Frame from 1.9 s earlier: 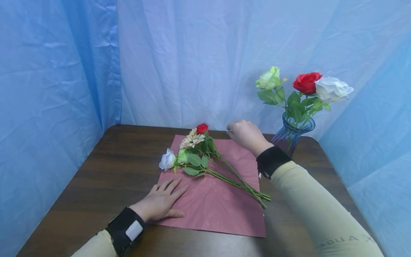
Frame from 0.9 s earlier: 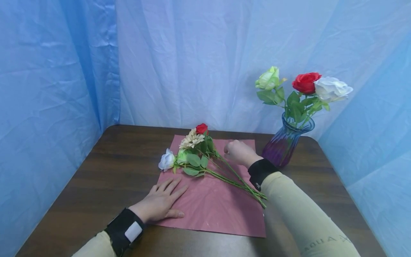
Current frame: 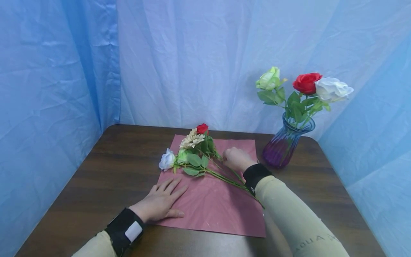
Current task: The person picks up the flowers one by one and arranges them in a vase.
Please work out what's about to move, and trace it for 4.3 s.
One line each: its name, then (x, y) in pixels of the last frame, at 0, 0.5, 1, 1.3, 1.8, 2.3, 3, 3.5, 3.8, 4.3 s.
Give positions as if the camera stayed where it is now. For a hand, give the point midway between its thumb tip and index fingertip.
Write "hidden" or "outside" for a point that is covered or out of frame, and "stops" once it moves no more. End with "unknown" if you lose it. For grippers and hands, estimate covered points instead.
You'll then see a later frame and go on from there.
red rose with leafy stem: (202, 129) (202, 129) (202, 129) (202, 129) (202, 128) (203, 128) (194, 120) (190, 114) (188, 107) (182, 99)
right hand: (224, 163) (225, 163) (224, 161) (223, 160) (224, 159) (226, 159) (229, 149) (227, 144) (229, 139) (229, 131)

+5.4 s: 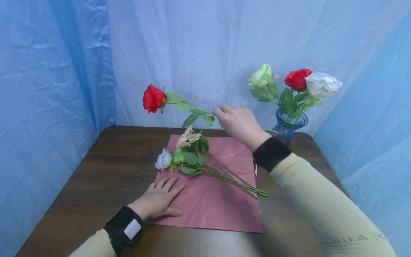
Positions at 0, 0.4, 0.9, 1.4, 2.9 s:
red rose with leafy stem: (155, 99) (148, 111) (150, 109) (156, 104) (193, 67)
right hand: (220, 116) (218, 111) (220, 108) (225, 106) (248, 97)

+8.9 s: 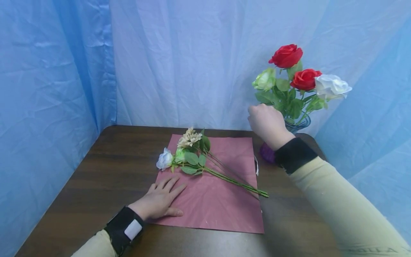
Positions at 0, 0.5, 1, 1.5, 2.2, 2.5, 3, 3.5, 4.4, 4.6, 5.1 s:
cream sunflower with stem: (189, 138) (189, 138) (189, 138) (189, 138) (189, 138) (189, 138) (190, 139) (189, 139) (184, 140) (182, 142) (179, 140)
right hand: (251, 118) (238, 126) (224, 135) (211, 148) (208, 158) (208, 158) (209, 160) (210, 158) (209, 154) (209, 154) (209, 148)

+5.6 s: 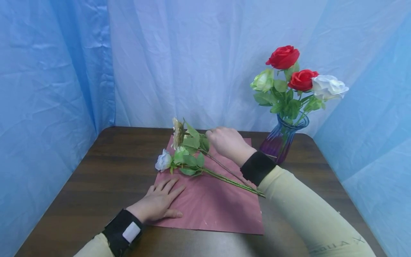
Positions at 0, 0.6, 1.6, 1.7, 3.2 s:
cream sunflower with stem: (178, 134) (174, 132) (179, 125) (182, 123) (211, 83)
right hand: (213, 139) (210, 132) (218, 120) (221, 118) (240, 100)

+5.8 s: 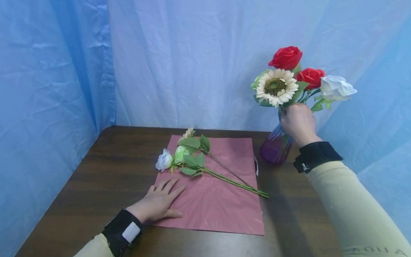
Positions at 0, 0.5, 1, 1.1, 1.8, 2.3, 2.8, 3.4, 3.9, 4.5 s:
right hand: (285, 116) (284, 115) (283, 113) (283, 114) (279, 111) (258, 116) (241, 126) (223, 139) (216, 152) (216, 155)

